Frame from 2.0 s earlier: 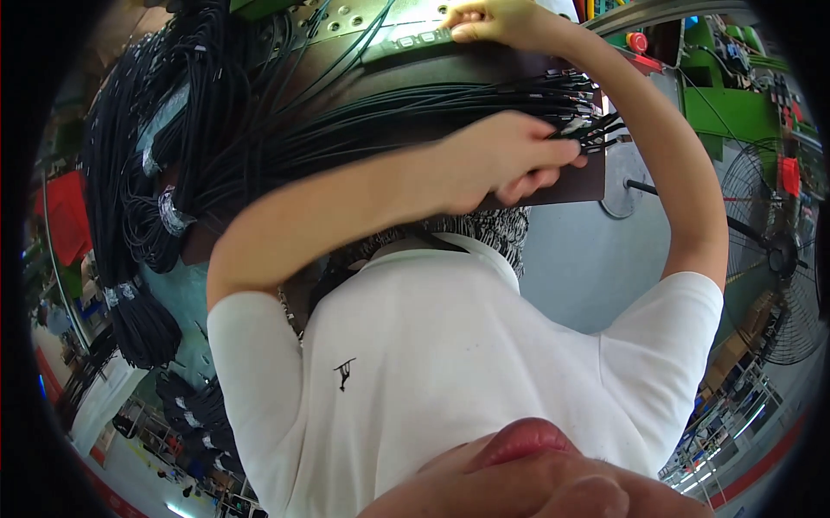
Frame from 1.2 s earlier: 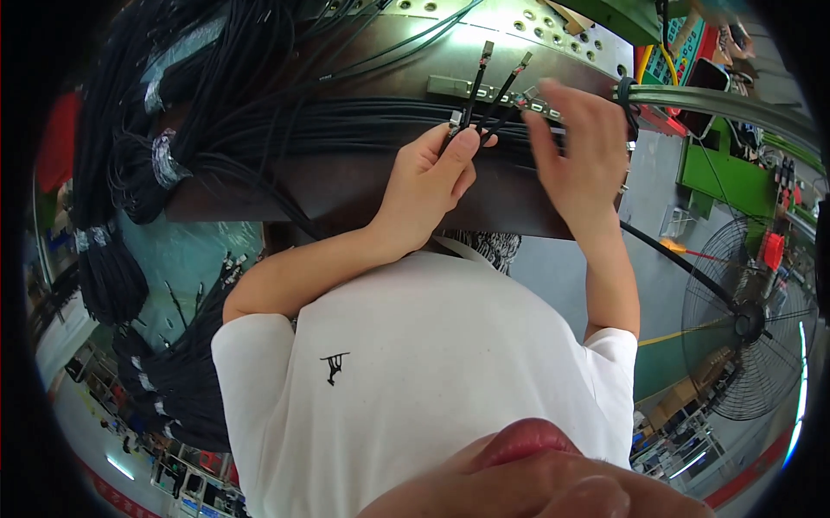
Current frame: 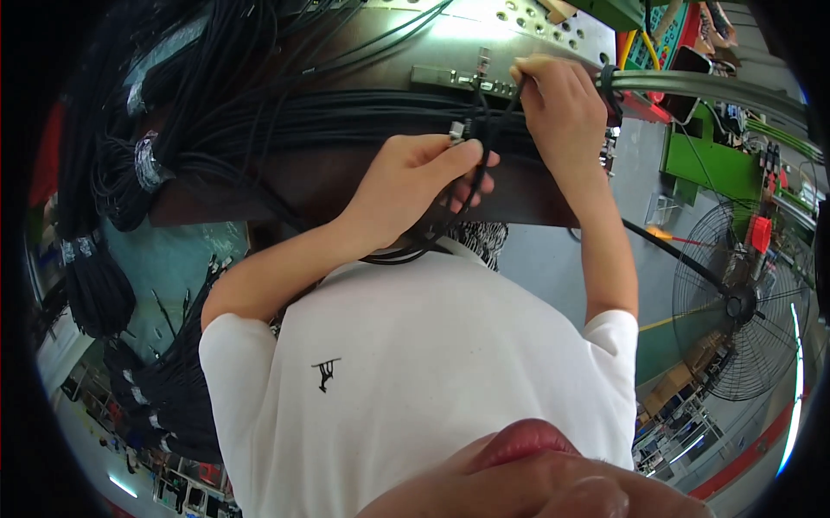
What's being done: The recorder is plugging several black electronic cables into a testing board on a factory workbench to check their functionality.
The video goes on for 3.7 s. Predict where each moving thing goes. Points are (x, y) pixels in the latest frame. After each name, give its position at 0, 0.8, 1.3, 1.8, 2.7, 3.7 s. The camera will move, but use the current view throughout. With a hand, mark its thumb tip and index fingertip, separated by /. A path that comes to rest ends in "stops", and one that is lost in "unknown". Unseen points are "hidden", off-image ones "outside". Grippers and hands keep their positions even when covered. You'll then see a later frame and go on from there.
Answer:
small bunch of black cables: (376, 43) (376, 43) (376, 43) (376, 43) (376, 43) (423, 72)
small bunch of black USB cables: (469, 153) (464, 158) (485, 164) (484, 166) (520, 157) (484, 161)
left hand: (467, 142)/(483, 157) (464, 128)/(473, 170) (488, 95)/(500, 117) (501, 115)/(506, 145) (514, 204)/(507, 162) outside/(508, 14)
right hand: (518, 83)/(515, 75) (492, 90)/(500, 81) (545, 98)/(543, 86) (544, 106)/(541, 91) (535, 109)/(549, 104) outside

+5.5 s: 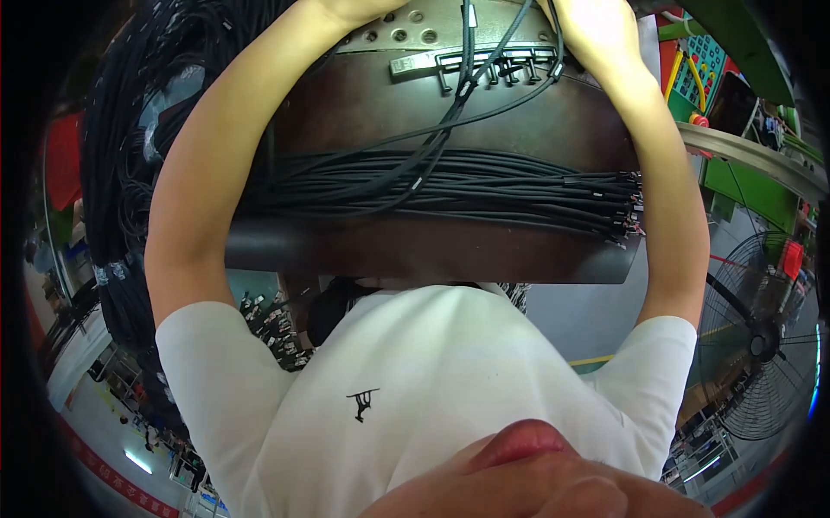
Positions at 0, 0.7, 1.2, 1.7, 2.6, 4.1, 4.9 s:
black plastic molding runner: (495, 69) (495, 69) (495, 69) (495, 69) (495, 69) (571, 65) hidden
left hand: outside outside (340, 321)/(359, 304) (328, 239)/(329, 222) (364, 238)/(347, 211) (312, 167)/(317, 146) (612, 233)/(596, 241)
right hand: outside outside (702, 252)/(709, 229) (568, 249)/(573, 241) (572, 235)/(591, 217) (569, 85)/(591, 91) (569, 283)/(579, 263)

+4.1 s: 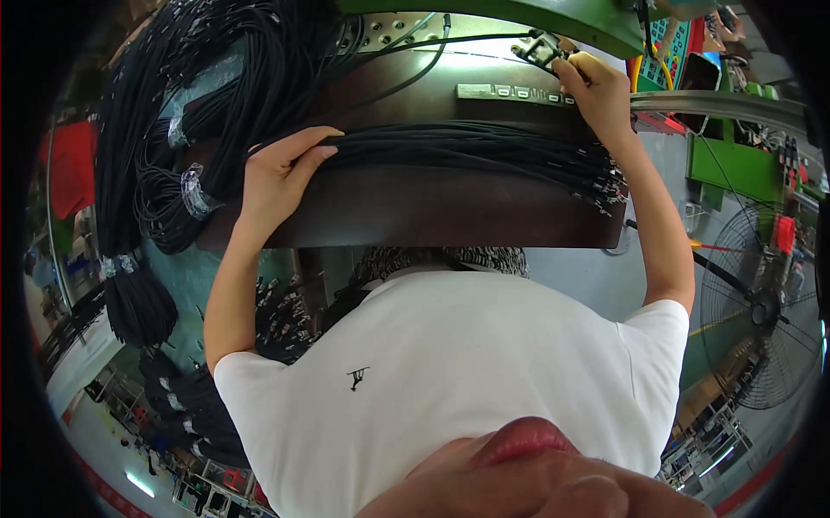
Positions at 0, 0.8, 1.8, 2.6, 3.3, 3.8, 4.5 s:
small bunch of black USB cables: hidden (588, 173) (481, 145) (472, 152) (464, 173) (463, 177) (484, 168)
left hand: (328, 149)/(332, 131) (596, 188)/(583, 199) (492, 162)/(503, 169) (483, 146)/(502, 154) (463, 155)/(492, 181) (460, 158)/(495, 176) (475, 155)/(508, 181)
right hand: (542, 71)/(562, 75) (565, 244)/(571, 224) (496, 113)/(473, 125) (516, 126)/(516, 100) (498, 132)/(482, 117) (494, 125)/(480, 117) (500, 115)/(486, 105)

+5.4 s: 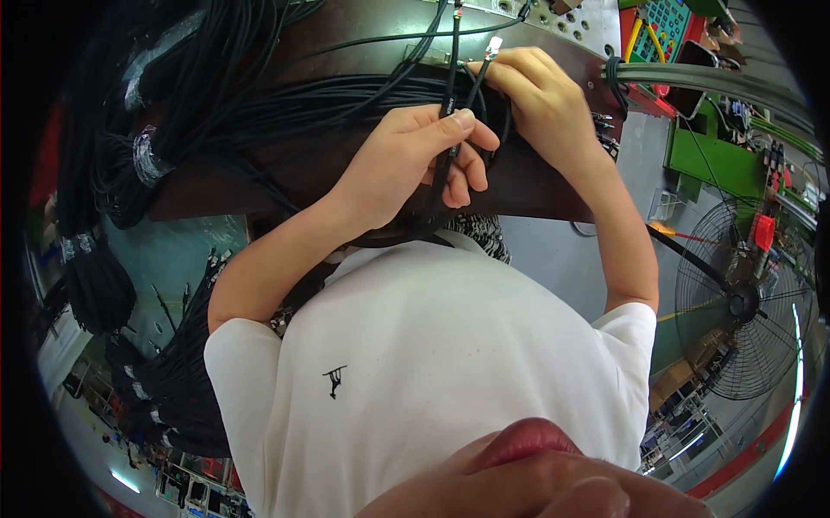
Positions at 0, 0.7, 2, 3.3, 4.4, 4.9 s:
slotted metal fixture bar: (464, 62) (464, 62) (464, 62) (441, 26) hidden hidden
small bunch of black USB cables: (451, 136) (481, 140) (490, 156) (461, 121) (431, 45) (438, 42)
left hand: (469, 111)/(488, 147) (501, 140)/(491, 192) outside (466, 72)/(471, 117) outside outside
right hand: (506, 91)/(487, 71) (524, 89)/(528, 80) outside (486, 40)/(485, 19) outside outside

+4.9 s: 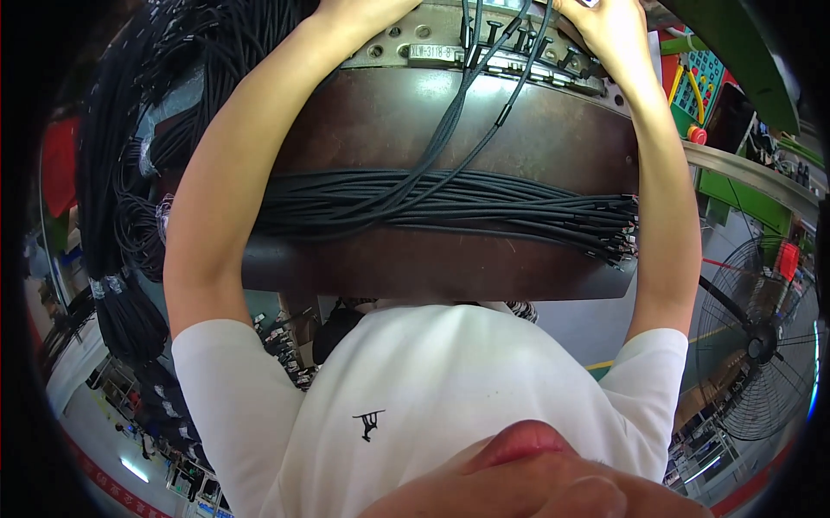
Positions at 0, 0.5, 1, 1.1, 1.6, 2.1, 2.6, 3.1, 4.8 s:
slotted metal fixture bar: (506, 63) (506, 63) (506, 63) (506, 63) (506, 63) (506, 63) (537, 83) hidden (527, 194)
left hand: outside outside (331, 270)/(329, 259) (329, 266)/(327, 254) (326, 262)/(325, 249) (427, 355)/(440, 320) (353, 227)/(333, 160) (318, 177)/(317, 155) (491, 241)/(507, 254)
right hand: outside outside (571, 271)/(577, 259) (564, 266)/(569, 255) (571, 257)/(570, 250) (578, 313)/(575, 275) (603, 86)/(607, 76) (669, 211)/(689, 198) (541, 182)/(535, 177)

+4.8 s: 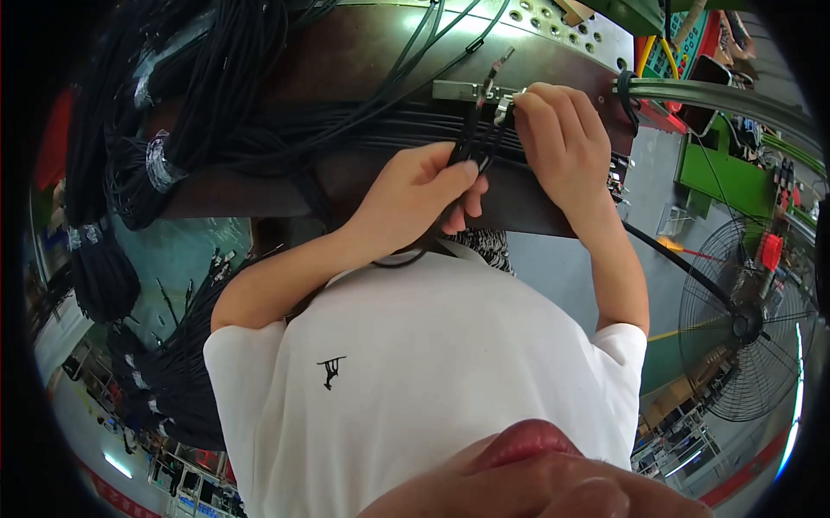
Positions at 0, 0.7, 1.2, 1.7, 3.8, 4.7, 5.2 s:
slotted metal fixture bar: (499, 96) (499, 96) (499, 96) (499, 96) (499, 96) (473, 32) hidden
small bunch of black USB cables: (415, 58) (415, 58) (415, 58) (415, 58) (456, 47) hidden hidden
small bunch of black USB cables: (467, 153) (493, 153) (484, 144) (484, 169) (516, 173) (493, 143) (437, 28)
left hand: (472, 149)/(489, 169) (494, 154)/(510, 185) (502, 142)/(514, 178) (471, 138)/(495, 150) outside/(514, 6) (505, 125)/(504, 144) outside
right hand: (522, 103)/(516, 88) (523, 101)/(523, 82) (524, 112)/(515, 94) (551, 106)/(552, 98) outside (520, 65)/(512, 40) outside

